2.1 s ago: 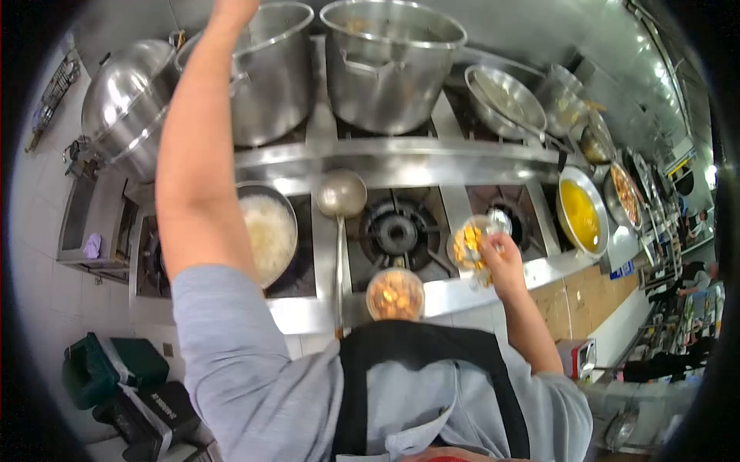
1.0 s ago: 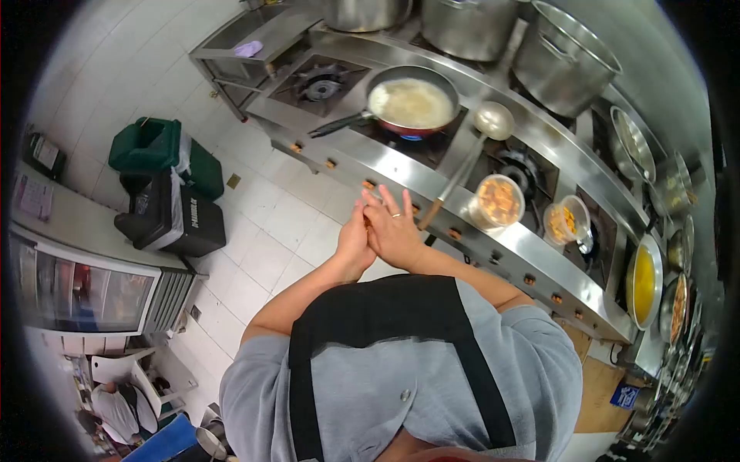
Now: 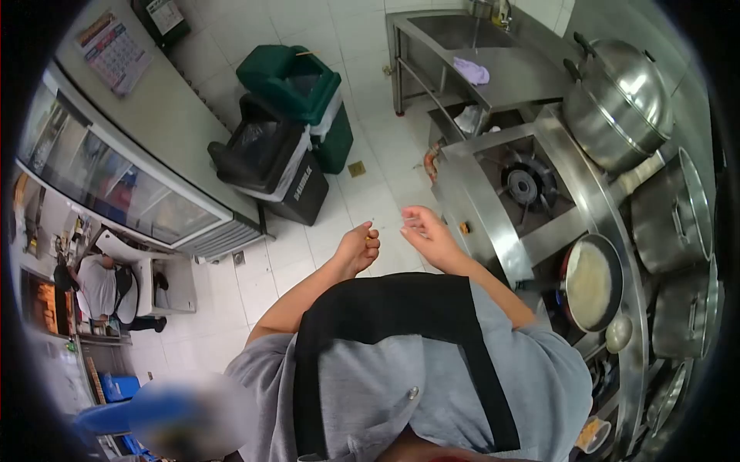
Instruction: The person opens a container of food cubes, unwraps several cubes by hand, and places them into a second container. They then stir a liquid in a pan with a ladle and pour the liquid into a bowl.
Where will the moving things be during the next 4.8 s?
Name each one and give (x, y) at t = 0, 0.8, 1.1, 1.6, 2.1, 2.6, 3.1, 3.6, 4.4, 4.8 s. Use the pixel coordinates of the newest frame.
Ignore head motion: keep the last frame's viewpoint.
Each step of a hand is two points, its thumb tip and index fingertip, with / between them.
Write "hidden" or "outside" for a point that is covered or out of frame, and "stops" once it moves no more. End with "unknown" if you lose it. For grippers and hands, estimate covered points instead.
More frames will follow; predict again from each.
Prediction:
clear plastic tub of yellow food cubes: (593, 434) (593, 434) (593, 434) (593, 434) (593, 434) (593, 434) (593, 434) (592, 431) (610, 448) (598, 458)
translucent round plastic lid: hidden hidden hidden hidden hidden hidden hidden hidden (582, 445) outside
left hand: (368, 228)/(373, 226) (246, 126)/(245, 123) (284, 137)/(288, 135) (459, 285)/(458, 308) (475, 442)/(466, 447) (554, 454)/(566, 446) (600, 434)/(588, 427) (594, 425)/(595, 426) (604, 447)/(620, 426) (594, 452)/(612, 438)
right hand: (406, 233)/(406, 214) (388, 183)/(395, 181) (382, 190)/(385, 192) (422, 294)/(442, 281) (456, 433)/(459, 423) (498, 451)/(499, 447) (532, 448)/(535, 442) outside (568, 449)/(573, 447) unknown

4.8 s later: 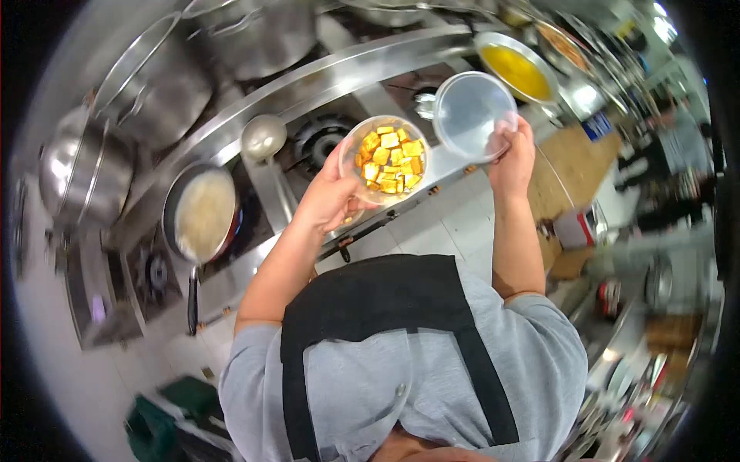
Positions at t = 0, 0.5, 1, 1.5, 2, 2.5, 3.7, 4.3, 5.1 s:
clear plastic tub of yellow food cubes: (384, 159) (441, 271) (468, 397) outside outside hidden hidden hidden hidden
translucent round plastic lid: (474, 115) (463, 275) (472, 399) outside outside hidden hidden hidden hidden
left hand: (361, 183)/(353, 139) (420, 280)/(443, 244) (465, 381)/(469, 361) outside/(503, 457) outside unknown
right hand: (513, 126)/(506, 116) (489, 279)/(484, 273) (492, 414)/(498, 397) outside outside unknown

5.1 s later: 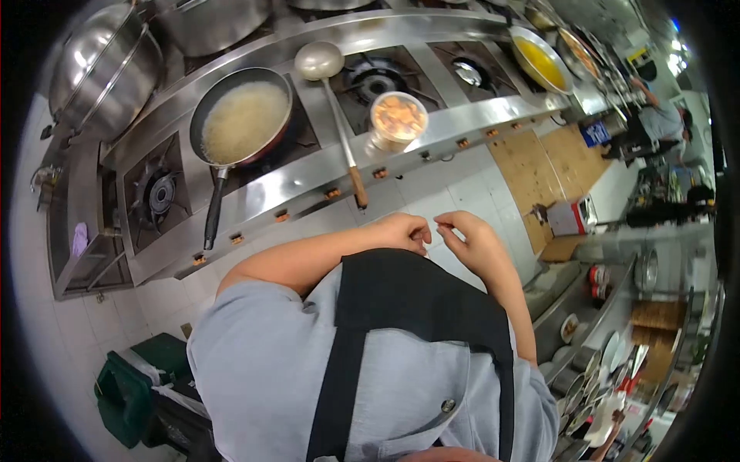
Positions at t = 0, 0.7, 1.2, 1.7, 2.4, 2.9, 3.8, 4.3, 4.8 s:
red frying pan with black handle: (242, 117) (242, 117) (242, 117) (241, 120) (240, 120) (241, 119) (325, 77) (500, 109) (600, 228)
long steel ladle with wooden handle: (336, 113) (336, 113) (336, 113) (336, 102) (297, 104) (285, 142) (389, 89) (533, 157) (605, 289)
left hand: (423, 246)/(424, 241) (368, 208)/(367, 199) (291, 183)/(282, 172) (231, 218)/(221, 223) (252, 180)/(261, 181) (257, 181)/(260, 182) (295, 163)/(297, 162) (477, 172)/(482, 176) (592, 257)/(589, 258)
right hand: (446, 231)/(443, 222) (389, 171)/(384, 165) (379, 192)/(376, 191) (354, 129)/(351, 147) (343, 139)/(344, 123) (322, 147)/(317, 155) (455, 170)/(443, 147) (563, 283)/(564, 256) (586, 357)/(593, 347)

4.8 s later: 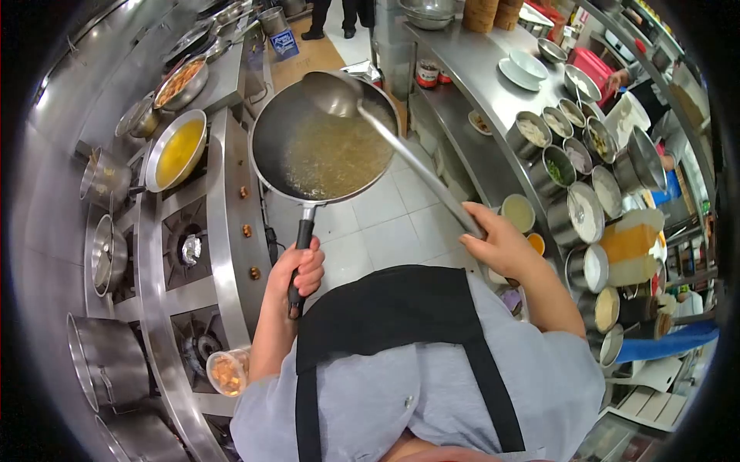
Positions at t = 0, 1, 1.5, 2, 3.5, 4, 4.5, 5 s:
red frying pan with black handle: (325, 137) (421, 26) (452, 16) (481, 12) (471, 15) (474, 12) (479, 7) (481, 9)
long steel ladle with wooden handle: (399, 146) (445, 34) (474, 14) (516, 3) (540, 49) (521, 21) (514, 30) (514, 9)
left hand: (307, 250)/(310, 248) (384, 73)/(386, 76) (416, 53)/(419, 55) (449, 42)/(452, 45) (438, 41)/(440, 44) (446, 41)/(446, 44) (455, 38)/(455, 41) (455, 38)/(457, 40)
right hand: (466, 240)/(463, 209) (492, 82)/(478, 86) (514, 53)/(501, 56) (553, 40)/(540, 42) (542, 83)/(544, 88) (539, 76)/(546, 68) (538, 72)/(533, 76) (552, 44)/(540, 47)

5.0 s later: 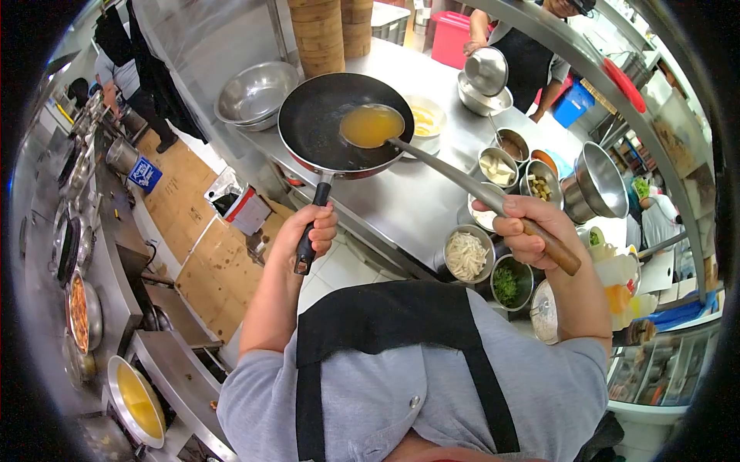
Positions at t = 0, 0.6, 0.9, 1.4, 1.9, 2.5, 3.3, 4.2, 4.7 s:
red frying pan with black handle: (346, 125) (339, 125) (331, 123) (323, 123) (331, 124) (346, 122) (330, 128) (267, 168) (217, 244)
long steel ladle with wooden handle: (437, 164) (470, 130) (467, 138) (466, 145) (468, 131) (433, 137) (432, 173) (449, 155) (413, 155)
left hand: (324, 207)/(330, 207) (318, 204)/(320, 206) (309, 208)/(313, 207) (301, 213)/(306, 212) (309, 209)/(312, 210) (325, 205)/(325, 206) (310, 214)/(312, 214) (257, 266)/(261, 265) (237, 338)/(241, 333)
right hand: (512, 201)/(486, 206) (520, 165)/(498, 166) (504, 172)/(490, 172) (490, 181)/(490, 188) (485, 194)/(485, 180) (478, 224)/(481, 191) (497, 224)/(472, 222) (459, 200)/(462, 204) (439, 248)/(451, 214)

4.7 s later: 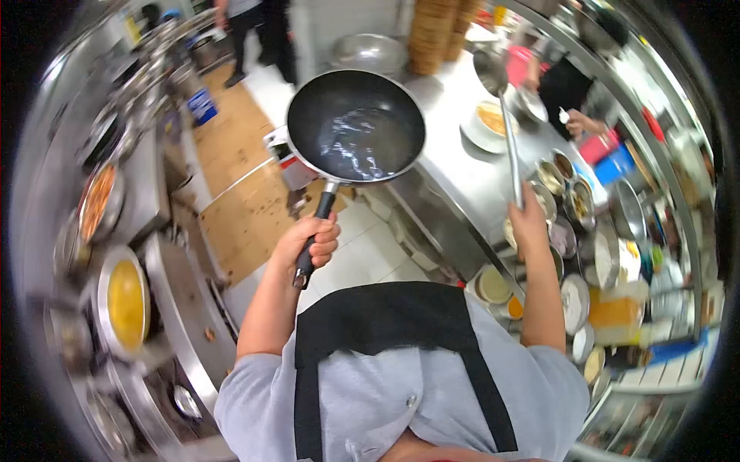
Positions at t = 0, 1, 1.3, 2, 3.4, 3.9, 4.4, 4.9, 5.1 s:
red frying pan with black handle: (356, 126) outside hidden hidden hidden outside outside stops
long steel ladle with wooden handle: (509, 129) (255, 386) outside outside outside (192, 461) outside stops
left hand: (327, 221)/(331, 219) outside unknown
right hand: (512, 204)/(524, 182) (357, 407)/(333, 390) outside outside outside outside outside outside (226, 455)/(239, 460)

